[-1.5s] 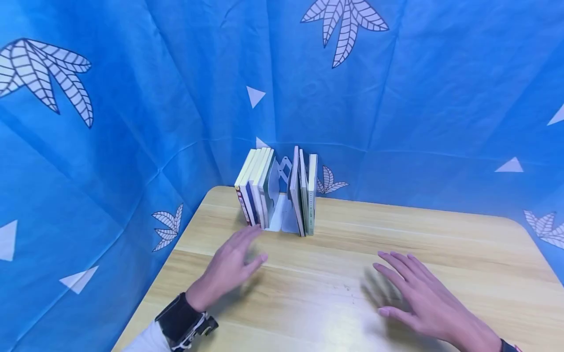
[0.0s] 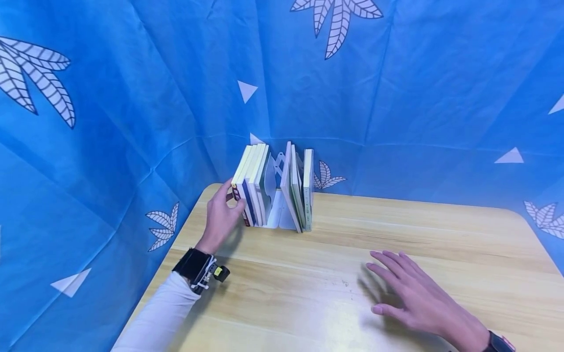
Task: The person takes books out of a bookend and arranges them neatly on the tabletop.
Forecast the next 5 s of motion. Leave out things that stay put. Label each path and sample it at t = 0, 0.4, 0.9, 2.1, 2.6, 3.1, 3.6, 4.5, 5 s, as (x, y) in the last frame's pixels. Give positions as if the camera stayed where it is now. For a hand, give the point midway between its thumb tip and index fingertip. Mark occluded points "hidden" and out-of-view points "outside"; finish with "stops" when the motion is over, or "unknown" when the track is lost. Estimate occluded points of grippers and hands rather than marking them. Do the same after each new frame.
red Wimpy Kid book: (241, 183) (242, 184) (239, 189) (232, 211) (226, 221) (226, 229) (244, 233) (278, 245) (295, 254)
left hand: (233, 188) (234, 192) (230, 199) (216, 222) (203, 234) (196, 244) (213, 245) (244, 251) (263, 254)
right hand: (363, 286) (362, 289) (363, 289) (363, 287) (362, 286) (365, 287) (367, 282) (352, 270) (338, 261)

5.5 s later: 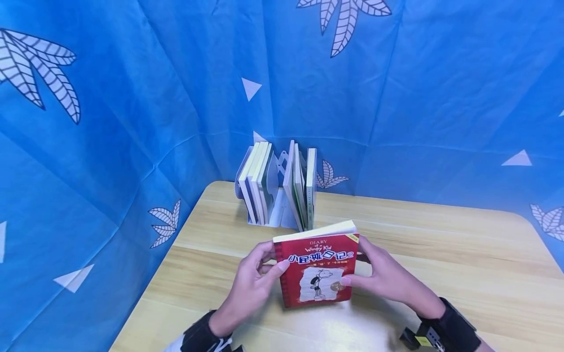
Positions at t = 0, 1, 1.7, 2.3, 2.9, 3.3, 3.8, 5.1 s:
red Wimpy Kid book: (316, 267) (325, 275) (320, 277) (319, 276) (324, 272) (329, 269) (330, 268) (340, 261)
left hand: (281, 254) (290, 255) (283, 252) (269, 241) (250, 221) (240, 212) (233, 201) (239, 190)
right hand: (333, 256) (336, 268) (332, 268) (332, 268) (335, 263) (342, 260) (341, 259) (351, 252)

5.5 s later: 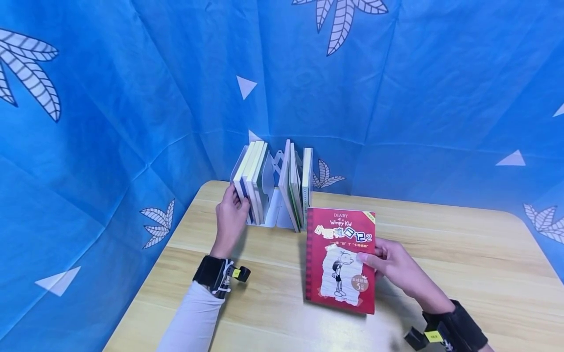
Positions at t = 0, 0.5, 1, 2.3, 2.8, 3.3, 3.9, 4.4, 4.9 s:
red Wimpy Kid book: (341, 259) (344, 257) (347, 249) (347, 221) (344, 218) (343, 216) (339, 214) stops
blue paperback book: (244, 180) (243, 181) (243, 180) (243, 181) (242, 182) (240, 189) (237, 200) (232, 211) (225, 219)
left hand: (236, 190) (238, 191) (240, 196) (239, 195) (238, 202) (234, 205) (224, 213) (216, 225) (208, 233)
right hand: (352, 250) (355, 248) (357, 240) (358, 213) (356, 209) (353, 207) (348, 206) stops

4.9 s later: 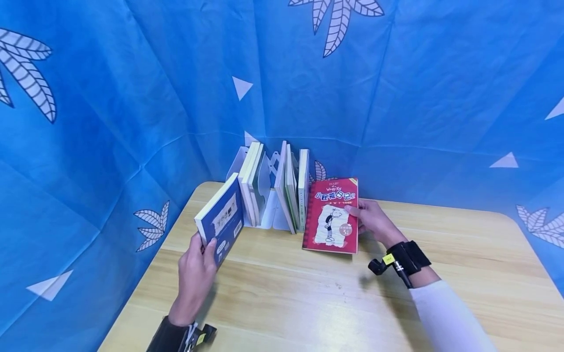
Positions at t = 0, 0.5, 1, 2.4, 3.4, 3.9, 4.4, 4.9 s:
blue paperback book: (221, 220) (216, 227) (213, 230) (221, 236) (224, 238) (228, 238) (233, 241) (246, 246)
left hand: (204, 235) (197, 244) (192, 253) (201, 258) (202, 258) (206, 258) (210, 259) (221, 262)
right hand: (341, 206) (341, 210) (340, 211) (344, 219) (343, 210) (336, 210) (331, 217) (328, 222)

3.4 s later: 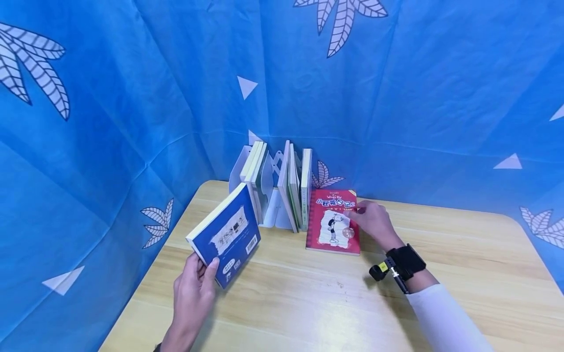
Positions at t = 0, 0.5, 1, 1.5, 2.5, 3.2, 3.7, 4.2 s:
blue paperback book: (227, 236) (232, 236) (236, 239) (249, 244) (267, 248) (278, 248) (280, 247) (286, 250)
left hand: (205, 255) (209, 255) (213, 257) (224, 259) (240, 261) (249, 260) (252, 259) (258, 260)
right hand: (346, 210) (339, 210) (333, 216) (331, 222) (318, 231) (304, 243) (300, 250) (299, 252)

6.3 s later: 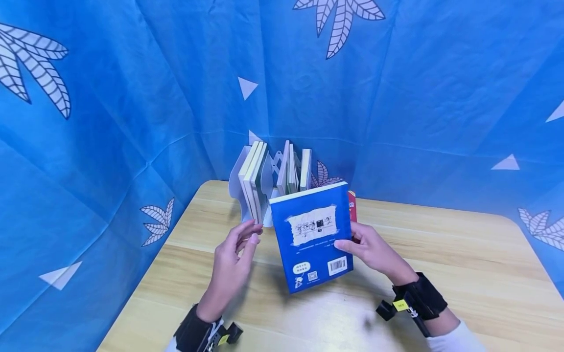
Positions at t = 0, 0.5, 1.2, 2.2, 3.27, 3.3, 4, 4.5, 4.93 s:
blue paperback book: (313, 238) (331, 233) (363, 232) (400, 232) (399, 226) (398, 226) (387, 226) stops
left hand: (249, 229) (236, 218) (227, 205) (229, 185) (232, 178) (232, 178) (236, 177) (240, 177) (241, 181)
right hand: (326, 234) (345, 232) (375, 232) (412, 236) (406, 228) (406, 228) (395, 227) (395, 228) (397, 235)

